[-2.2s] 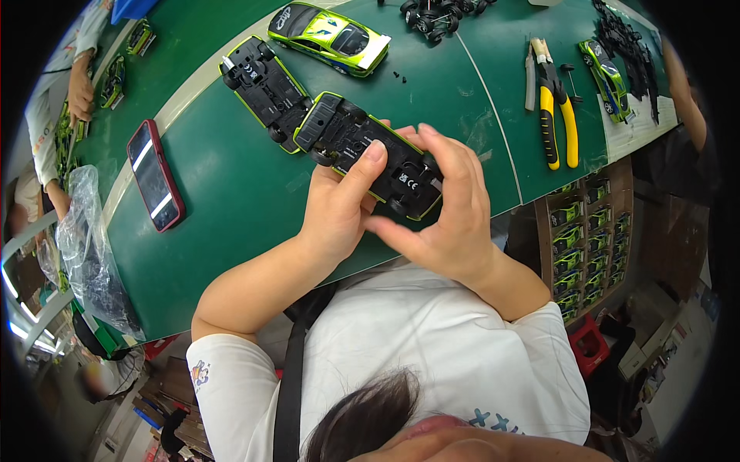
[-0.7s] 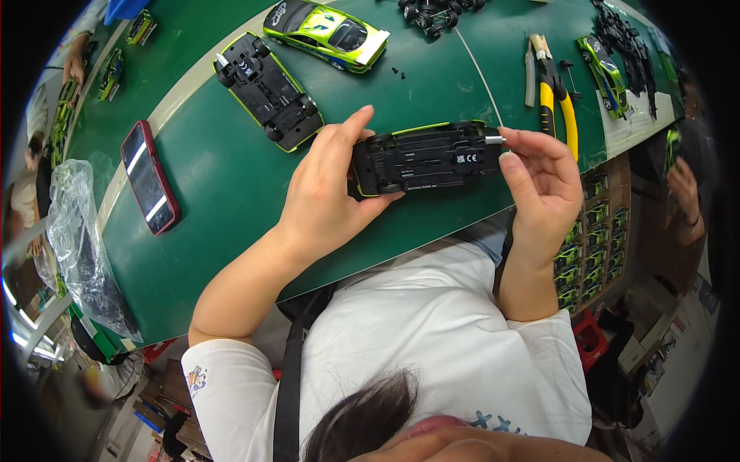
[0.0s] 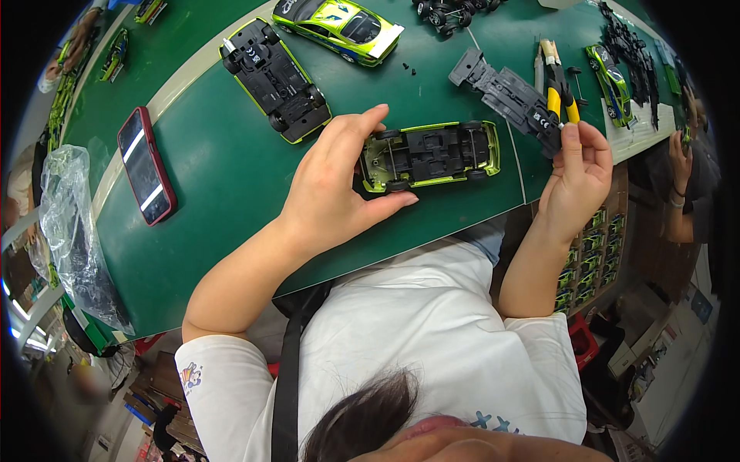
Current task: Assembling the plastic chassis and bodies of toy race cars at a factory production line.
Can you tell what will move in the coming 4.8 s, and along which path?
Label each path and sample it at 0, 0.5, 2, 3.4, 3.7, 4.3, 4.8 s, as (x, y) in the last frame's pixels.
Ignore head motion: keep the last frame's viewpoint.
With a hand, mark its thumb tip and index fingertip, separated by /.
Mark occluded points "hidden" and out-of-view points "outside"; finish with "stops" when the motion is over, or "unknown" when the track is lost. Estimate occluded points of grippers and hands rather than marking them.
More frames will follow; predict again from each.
black plastic chassis plate: (512, 100) (480, 107) stops
metal axle with black wheels: (392, 159) (393, 163) (574, 81) stops
left hand: (398, 193)/(388, 105) (395, 189)/(387, 124) (405, 195)/(383, 119) (397, 191)/(375, 115) (397, 192)/(375, 115) (395, 190)/(373, 114) (404, 193)/(381, 112)
right hand: (566, 126)/(576, 119) (538, 141)/(556, 136) (581, 67)/(578, 53) (571, 108)/(556, 54) (570, 106)/(556, 54) (569, 106)/(563, 58) (574, 107)/(573, 54)

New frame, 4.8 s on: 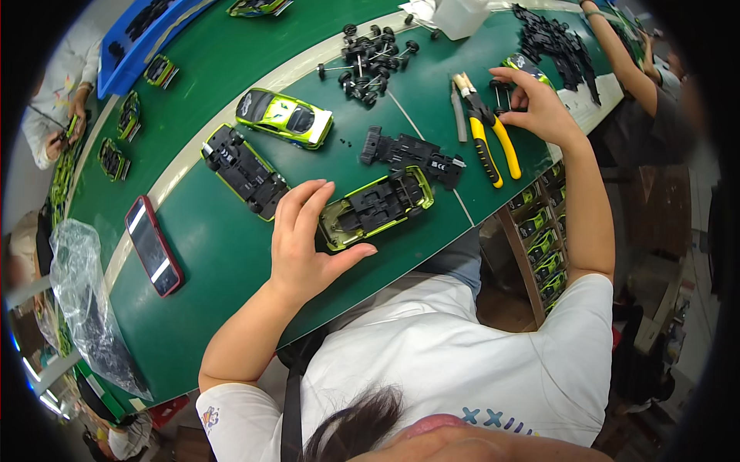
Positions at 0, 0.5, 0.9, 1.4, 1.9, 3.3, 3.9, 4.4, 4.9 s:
black plastic chassis plate: (412, 156) (412, 156) (412, 156) (412, 156) (412, 156) (412, 156) (416, 146) (400, 189) (402, 185)
metal axle with black wheels: hidden hidden hidden (405, 32) (350, 223) (348, 225) (347, 228) (352, 223) (358, 222)
right hand: (505, 121)/(490, 72) (375, 54)/(362, 44) (391, 29)/(386, 22) (402, 36)/(409, 26) (353, 202)/(342, 193) (448, 186)/(433, 137) (445, 172)/(443, 133) (451, 190)/(435, 154) (452, 185)/(433, 150)

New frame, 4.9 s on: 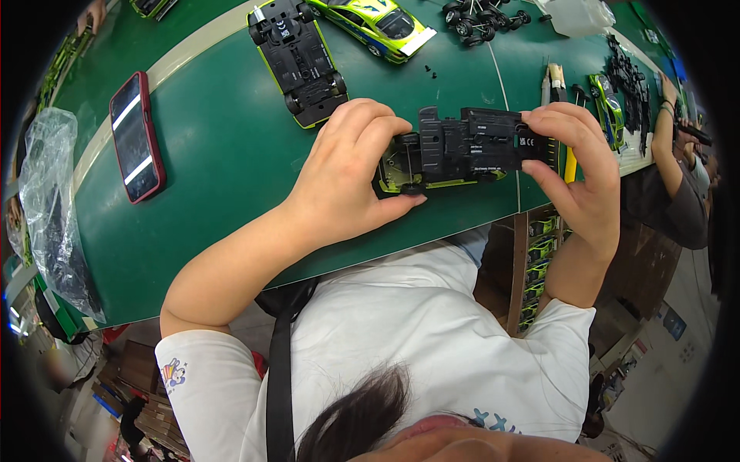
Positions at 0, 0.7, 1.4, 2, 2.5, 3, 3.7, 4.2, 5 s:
lime green toy car body: (439, 164) (438, 160) (432, 150) stops
black plastic chassis plate: (486, 143) (443, 160) (527, 168) (445, 216) (436, 256) (428, 275) (422, 269) stops
metal axle with black wheels: (409, 164) (408, 164) (401, 164) (401, 164) (401, 164) (404, 162) (452, 249) stops
left hand: (402, 191)/(405, 125) (404, 193)/(402, 122) (422, 216)/(390, 104) (414, 203)/(425, 142) (437, 257)/(443, 243) (431, 266)/(447, 259) (432, 258)/(432, 265) stops
right hand: (527, 166)/(534, 125) (498, 174)/(491, 141) (547, 229)/(515, 172) (479, 250)/(429, 208) (450, 302)/(417, 242) (412, 190)/(396, 123) (468, 260)/(438, 221) (463, 259)/(433, 217) (465, 249)/(433, 224)

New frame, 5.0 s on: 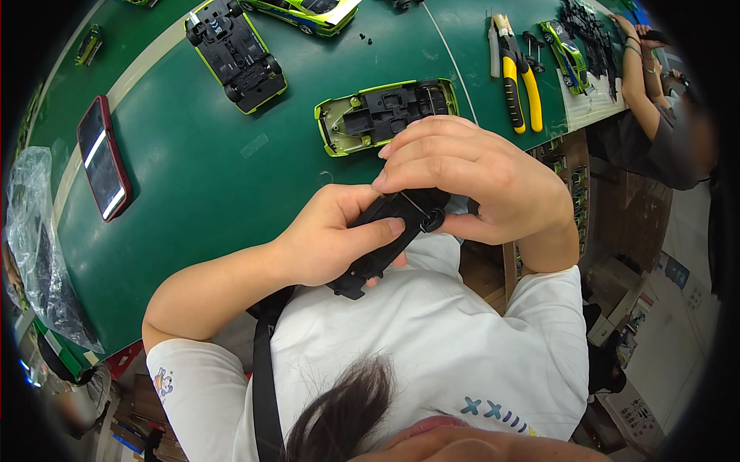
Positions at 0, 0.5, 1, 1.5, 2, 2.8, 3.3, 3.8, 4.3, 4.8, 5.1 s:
black plastic chassis plate: (387, 237) (386, 240) (386, 239) (387, 238) (388, 243) (390, 242) (401, 256) (403, 252) (375, 187) (383, 209) (393, 279)
metal axle with black wheels: (415, 204) (413, 209) (412, 207) (414, 206) (414, 215) (416, 211) (354, 127) stops
right hand: (437, 212)/(390, 185) (432, 216)/(384, 190) (432, 210)/(384, 186) (437, 212)/(390, 185) (436, 220)/(386, 193) (437, 220)/(389, 189) (381, 154)/(343, 92) (383, 154)/(342, 94) (458, 204)/(452, 175) (448, 244)/(389, 205) (457, 277)/(420, 226)

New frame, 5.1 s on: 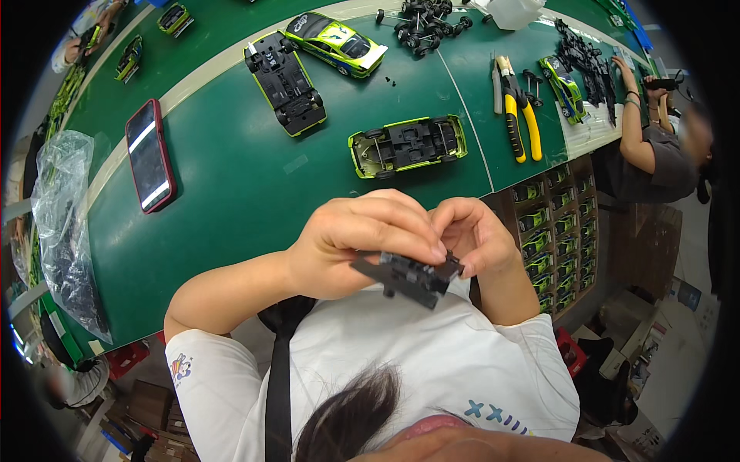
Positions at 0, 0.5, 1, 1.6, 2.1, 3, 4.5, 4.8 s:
black plastic chassis plate: (410, 275) (438, 158) (415, 152) (412, 150) (410, 151) stops
left hand: (401, 276)/(428, 258) (320, 151)/(326, 120) (391, 195)/(364, 126) (380, 187)/(373, 120) (378, 186)/(373, 120) (376, 184)/(373, 118) (374, 190)/(400, 150) (372, 189)/(398, 150)
right hand: (466, 280)/(433, 236) (488, 180)/(490, 139) (458, 159)/(452, 130) (461, 155)/(455, 130) (470, 156)/(465, 129) (433, 179)/(414, 154) (428, 177)/(422, 148) (426, 180)/(419, 146)

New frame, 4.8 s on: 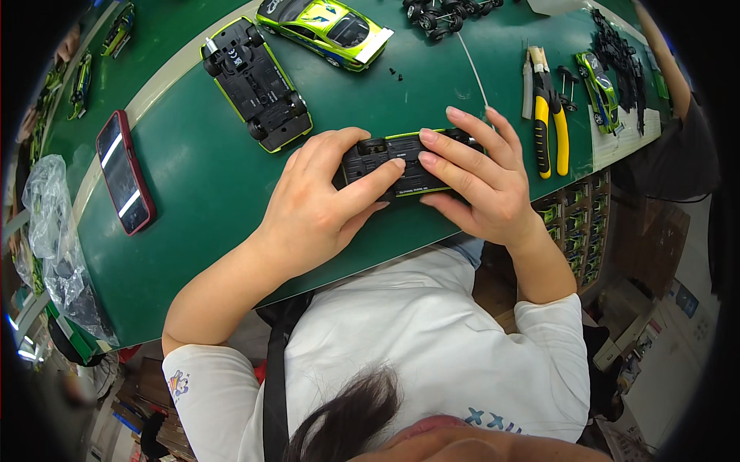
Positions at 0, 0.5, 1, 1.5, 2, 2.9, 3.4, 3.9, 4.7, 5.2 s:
lime green toy car body: (410, 164) (413, 163) (410, 166) (410, 166) (410, 163) (411, 165) (411, 162) (413, 161) (416, 161) (422, 145)
black plastic chassis plate: (410, 164) (412, 164) (410, 166) (410, 166) (410, 163) (409, 165) (411, 161) (413, 161) (416, 161) (425, 145)
metal axle with black wheels: (375, 169) (371, 171) (374, 170) (376, 167) (376, 168) (376, 167) (376, 166) (377, 166) (379, 165) (402, 126)
right hand: (431, 195)/(426, 159) (459, 197)/(486, 128) (426, 214)/(425, 178) (430, 206)/(429, 176) (413, 268)/(430, 118) (391, 285)/(384, 139) (455, 249)/(488, 131) (476, 258)/(505, 166) (447, 187)/(418, 157) (426, 195)/(431, 148)

